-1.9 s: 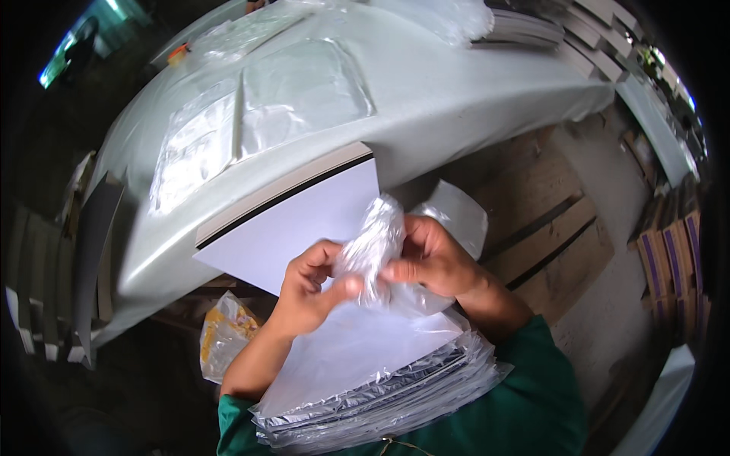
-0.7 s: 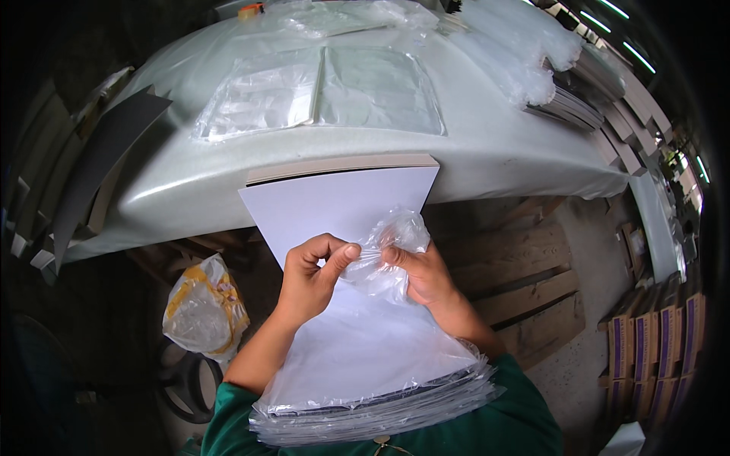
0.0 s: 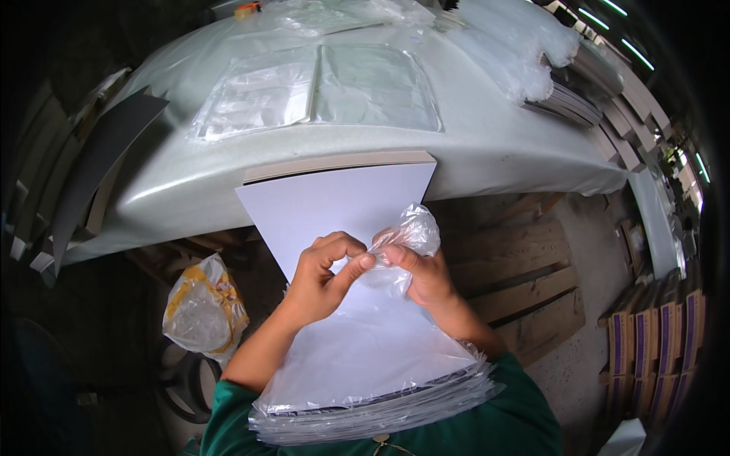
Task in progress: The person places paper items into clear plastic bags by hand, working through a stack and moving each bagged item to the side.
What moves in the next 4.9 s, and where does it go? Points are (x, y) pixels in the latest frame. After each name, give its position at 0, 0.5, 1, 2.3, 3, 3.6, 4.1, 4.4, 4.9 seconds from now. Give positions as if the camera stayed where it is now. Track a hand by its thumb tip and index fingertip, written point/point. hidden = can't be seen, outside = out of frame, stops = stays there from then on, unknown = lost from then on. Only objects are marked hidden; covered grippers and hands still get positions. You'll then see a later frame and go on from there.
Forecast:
bunch of clear plastic bags: (407, 242) (449, 256) (479, 242) (413, 261) (394, 239) (394, 242) (395, 248) (400, 256) (442, 256)
black and white board: (336, 207) (336, 207) (336, 207) (357, 317) (369, 343) stops
clear plastic bag: hidden (347, 265) (388, 277) (357, 321) (369, 348) stops
left hand: (364, 260)/(361, 259) (274, 250)/(281, 262) (300, 301)/(313, 307) (292, 288)/(293, 290) (357, 245)/(354, 252) (368, 250)/(363, 252) (342, 229)/(351, 245) (345, 234)/(345, 242) (292, 243)/(312, 242)
right hand: (391, 247)/(390, 248) (433, 271)/(432, 261) (471, 253)/(426, 233) (405, 262)/(402, 264) (393, 231)/(385, 213) (383, 240)/(381, 235) (411, 259)/(396, 247) (401, 248)/(392, 233) (426, 284)/(425, 269)

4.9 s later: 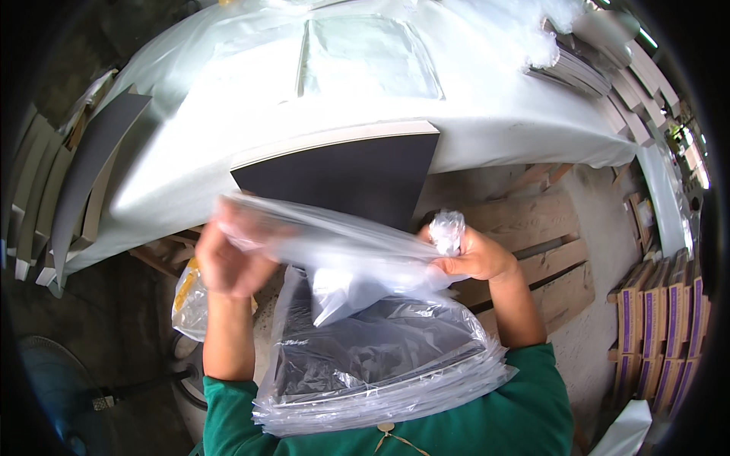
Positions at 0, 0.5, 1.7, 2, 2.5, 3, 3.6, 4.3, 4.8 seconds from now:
bunch of clear plastic bags: (446, 234) (480, 206) (440, 240) (417, 239) (451, 250) (406, 226) (399, 231) (401, 243) (420, 232)
black and white board: (342, 180) (342, 180) (357, 292) (343, 227) (363, 299) (371, 341) stops
clear plastic bag: (336, 239) (374, 263) (361, 296) (348, 230) (369, 302) (376, 344) stops
left hand: (277, 233)/(300, 230) (309, 281)/(318, 271) (284, 272)/(288, 272) (288, 273)/(291, 273) (208, 284)/(272, 286) (388, 250)/(376, 242) (353, 244)/(355, 246) (356, 248)/(359, 248) (305, 217)/(324, 223)
right hand: (429, 265)/(428, 248) (463, 199)/(429, 189) (421, 250)/(411, 245) (404, 249)/(400, 243) (400, 259)/(400, 258) (404, 213)/(364, 184) (390, 237)/(382, 227) (397, 235)/(389, 240) (404, 255)/(411, 249)

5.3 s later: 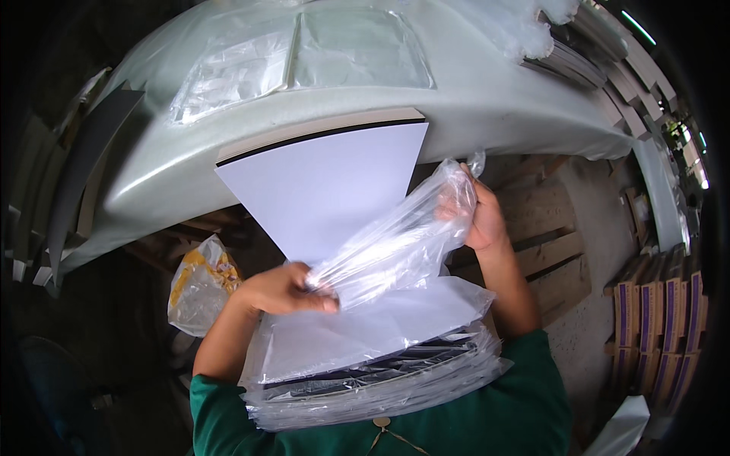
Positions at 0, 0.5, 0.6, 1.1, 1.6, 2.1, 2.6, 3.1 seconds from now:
bunch of clear plastic bags: (470, 169) (438, 176) (468, 167) (507, 235) (406, 226) (388, 194) (381, 234) (376, 242)
black and white board: (328, 185) (328, 185) (328, 185) (351, 299) (355, 285) (365, 324) stops
clear plastic bag: (388, 245) (312, 246) (331, 221) (366, 271) (360, 289) (370, 329) stops
left hand: (322, 306)/(332, 283) (199, 287)/(223, 280) (217, 264)/(221, 242) (273, 283)/(279, 281) (284, 261)/(285, 264) (376, 230)/(368, 220) (349, 236)/(347, 242) (325, 216)/(341, 233)
right hand: (463, 175)/(444, 178) (416, 198)/(425, 193) (434, 166)/(447, 180) (488, 262)/(475, 230) (397, 234)/(397, 235) (396, 183)/(350, 154) (387, 227)/(378, 223) (401, 245)/(424, 243)

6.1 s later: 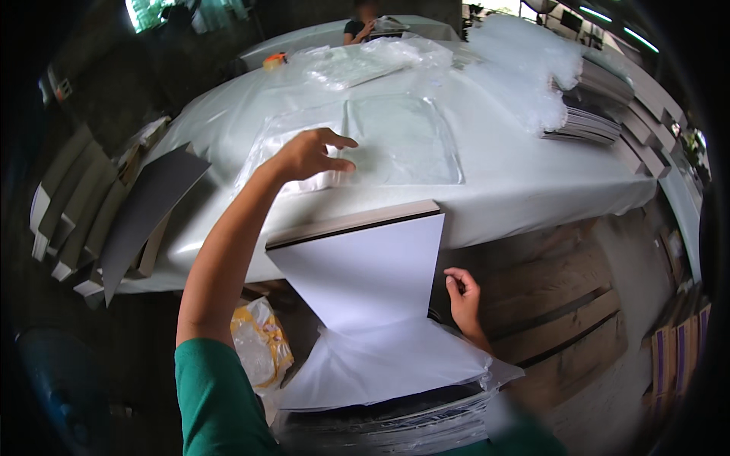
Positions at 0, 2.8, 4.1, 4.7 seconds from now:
bunch of clear plastic bags: hidden (426, 281) (406, 297) (433, 307)
left hand: (351, 167)/(353, 145) (404, 299)/(395, 268) (365, 287)/(365, 289) (345, 272)/(353, 287)
right hand: (450, 278)/(447, 274) (431, 265)/(427, 266) (396, 290)/(392, 279) (428, 304)/(423, 294)

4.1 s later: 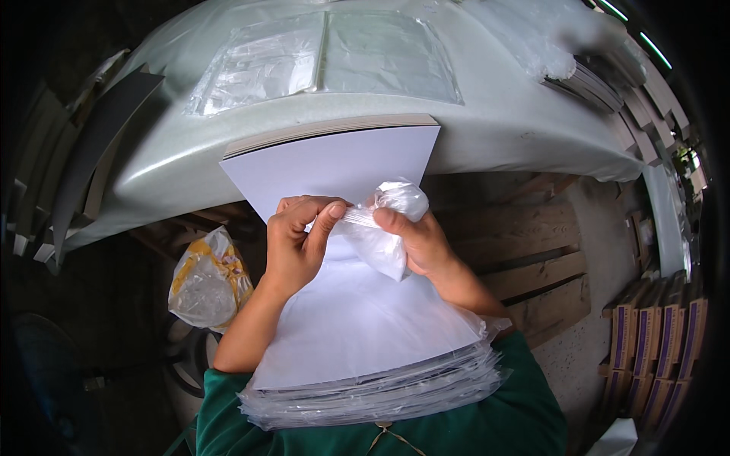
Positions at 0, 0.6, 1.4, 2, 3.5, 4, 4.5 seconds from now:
bunch of clear plastic bags: (388, 222) (422, 236) (477, 190) (503, 192) (435, 242) (389, 215) (381, 224)
clear plastic bag: hidden (356, 233) (407, 250) (382, 231) (372, 338) stops
left hand: (339, 208)/(338, 211) (316, 189)/(324, 208) (353, 298)/(344, 301) (274, 229)/(291, 231) (335, 291)/(347, 248) (380, 240)/(367, 227) (342, 220)/(345, 217)
right hand: (377, 213)/(371, 199) (416, 232)/(409, 220) (464, 192)/(444, 194) (486, 219)/(456, 197) (443, 227)/(400, 231) (386, 217)/(377, 203) (381, 210)/(368, 195)

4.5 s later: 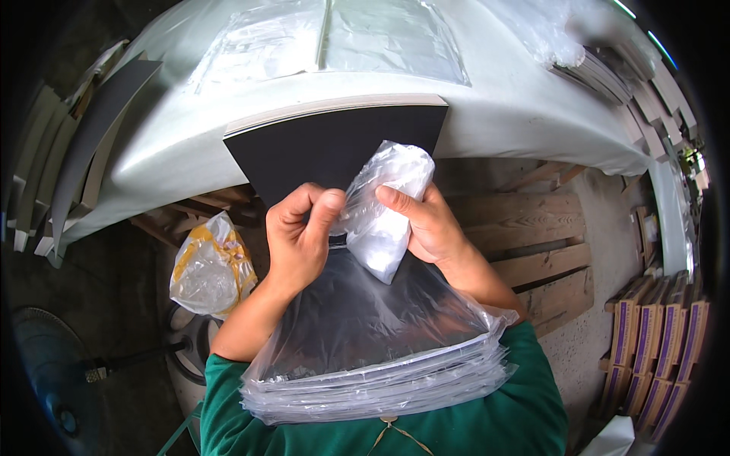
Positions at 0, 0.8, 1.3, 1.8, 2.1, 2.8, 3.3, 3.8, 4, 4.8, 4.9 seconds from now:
bunch of clear plastic bags: (386, 205) (389, 215) (390, 214) (394, 219) (412, 222) (494, 171) (461, 192) (493, 220) (503, 251) (445, 187) (441, 186)
black and white board: (325, 154) (325, 154) (325, 154) (325, 154) (325, 154) (325, 154) (325, 154) (344, 261) (353, 297) stops
clear plastic bag: hidden hidden hidden hidden hidden (406, 223) (329, 220) (337, 280) (360, 284) (358, 301) (358, 301)
left hand: (345, 201)/(348, 199) (348, 211)/(347, 212) (342, 207)/(340, 213) (324, 190)/(331, 192) (332, 191)/(337, 198) (301, 253)/(314, 239) (190, 273)/(223, 249) (246, 285)/(246, 275) (276, 281)/(280, 271) (313, 278)/(330, 261) (349, 277)/(355, 252)
right hand: (385, 191)/(373, 175) (387, 199)/(373, 190) (393, 194)/(381, 187) (396, 213)/(387, 207) (416, 206)/(406, 208) (494, 200)/(462, 179) (435, 193)/(444, 187) (481, 226)/(480, 210) (483, 274)/(469, 254) (430, 190)/(411, 192) (425, 185)/(398, 189)

